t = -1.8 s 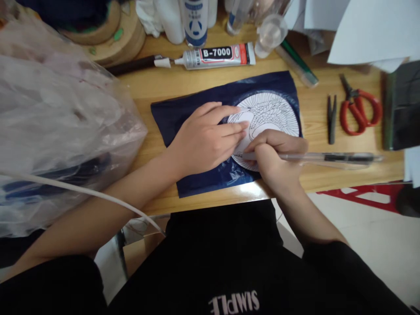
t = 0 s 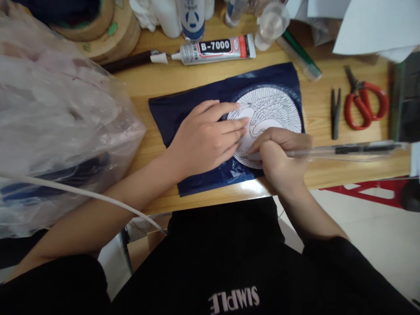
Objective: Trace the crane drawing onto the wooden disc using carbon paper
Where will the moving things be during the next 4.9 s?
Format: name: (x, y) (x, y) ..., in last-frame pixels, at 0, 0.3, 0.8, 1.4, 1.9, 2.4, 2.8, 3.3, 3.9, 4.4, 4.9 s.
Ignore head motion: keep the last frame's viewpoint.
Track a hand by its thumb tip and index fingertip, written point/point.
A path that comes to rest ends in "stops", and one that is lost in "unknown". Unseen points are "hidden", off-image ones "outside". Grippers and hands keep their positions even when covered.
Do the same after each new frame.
clear plastic pen: (325, 152) (326, 153) (327, 153) (329, 150) (331, 151) (332, 152) (335, 151) (325, 154) (327, 153) (331, 153) (333, 152)
right hand: (262, 143)/(253, 156) (261, 145)/(254, 158) (263, 144)/(256, 156) (266, 144)/(257, 155) (267, 143)/(257, 153) (269, 142)/(256, 150) (271, 142)/(257, 150) (264, 146)/(252, 157) (266, 146)/(254, 157) (268, 144)/(257, 156) (269, 143)/(258, 154)

